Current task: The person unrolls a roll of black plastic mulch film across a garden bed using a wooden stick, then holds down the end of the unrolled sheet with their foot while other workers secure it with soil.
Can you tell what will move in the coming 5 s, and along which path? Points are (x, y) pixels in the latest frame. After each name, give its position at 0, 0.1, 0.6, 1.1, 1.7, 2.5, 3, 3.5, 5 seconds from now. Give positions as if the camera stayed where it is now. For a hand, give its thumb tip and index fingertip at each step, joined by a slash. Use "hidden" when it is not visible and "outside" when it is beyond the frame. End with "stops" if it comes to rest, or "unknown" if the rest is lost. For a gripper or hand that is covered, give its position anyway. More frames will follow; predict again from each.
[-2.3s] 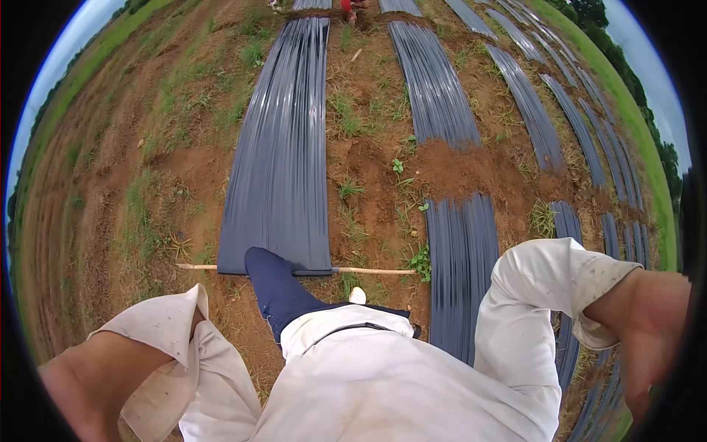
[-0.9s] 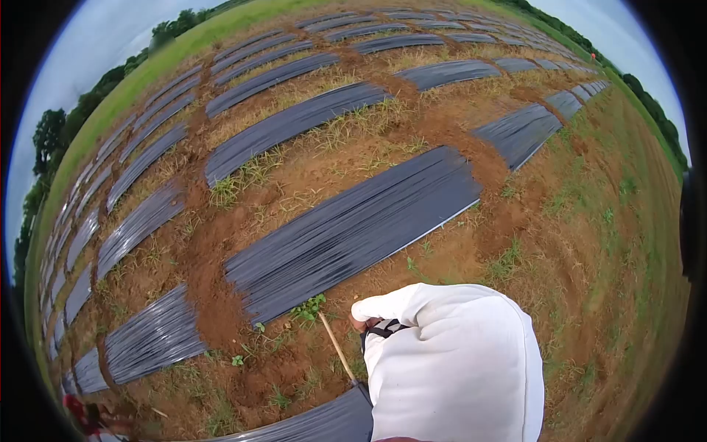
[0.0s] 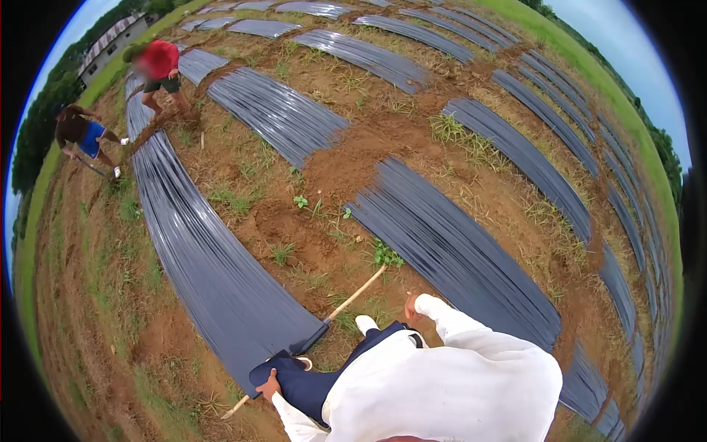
right hand: (410, 317)/(407, 317) (416, 311)/(414, 311) (402, 323)/(401, 321) (400, 326)/(399, 326) (402, 333)/(401, 330) (393, 310)/(393, 310) (389, 306)/(387, 306) (397, 306)/(395, 302) (403, 312)/(404, 309)

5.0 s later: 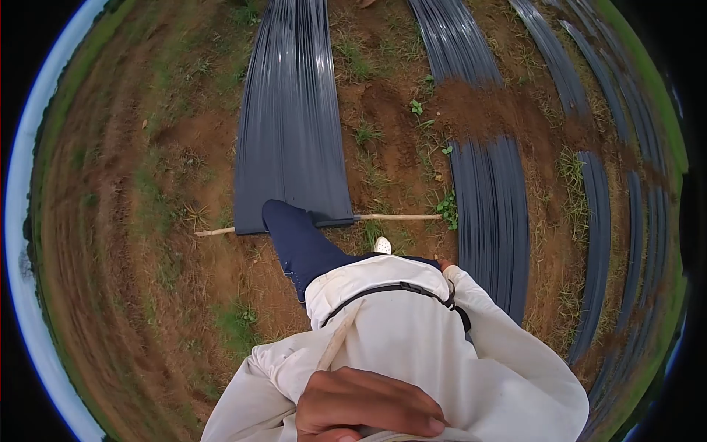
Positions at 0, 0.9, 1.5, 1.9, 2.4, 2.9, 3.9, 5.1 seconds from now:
left hand: outside/(432, 420) (282, 215)/(253, 230) (268, 218)/(247, 229) (267, 218)/(249, 230) (266, 217)/(250, 229) (264, 216)/(249, 227) (257, 217)/(245, 227) (251, 227)/(247, 240)
right hand: (430, 269)/(431, 267) (304, 306)/(305, 311) (292, 298)/(301, 304) (290, 296)/(296, 303) (293, 296)/(297, 303) (292, 296)/(290, 296) (281, 293)/(277, 294) (285, 297)/(283, 301)

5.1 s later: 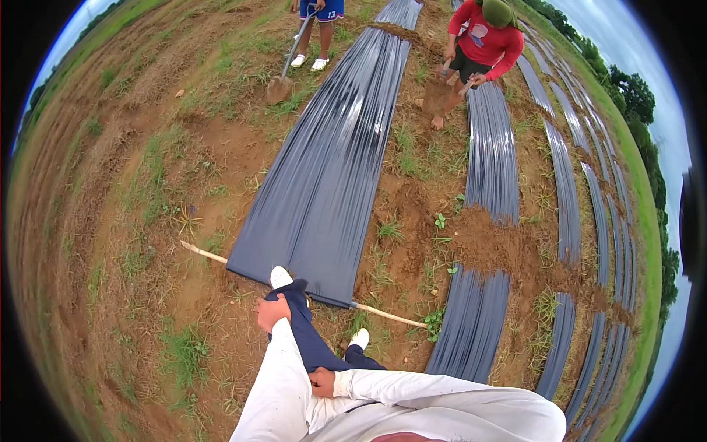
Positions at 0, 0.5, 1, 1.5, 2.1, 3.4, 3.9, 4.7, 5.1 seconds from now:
left hand: (278, 295)/(266, 305) (283, 294)/(269, 301) (286, 292)/(272, 300) (286, 292)/(271, 298) (284, 292)/(269, 298) (288, 294)/(275, 300) (289, 295)/(272, 298) (289, 298)/(273, 303) (301, 312)/(273, 309)
right hand: (306, 385)/(300, 387) (309, 383)/(301, 383) (310, 382)/(299, 380) (308, 382)/(299, 380) (308, 382)/(298, 381) (309, 385)/(302, 384) (310, 385)/(302, 384) (309, 386)/(309, 390) (392, 346)/(395, 344)

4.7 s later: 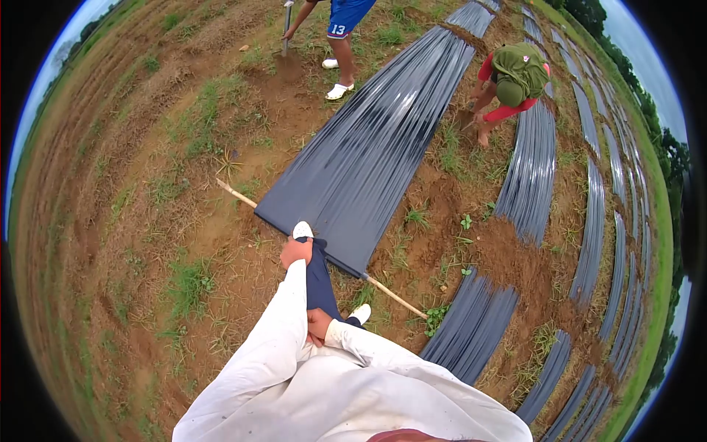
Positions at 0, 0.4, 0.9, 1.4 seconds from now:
left hand: (309, 239)/(292, 242) (317, 253)/(291, 246) (339, 296)/(309, 275) unknown
right hand: (302, 324)/(301, 328) (391, 316)/(393, 316) (398, 346)/(403, 345) (394, 338)/(396, 340)

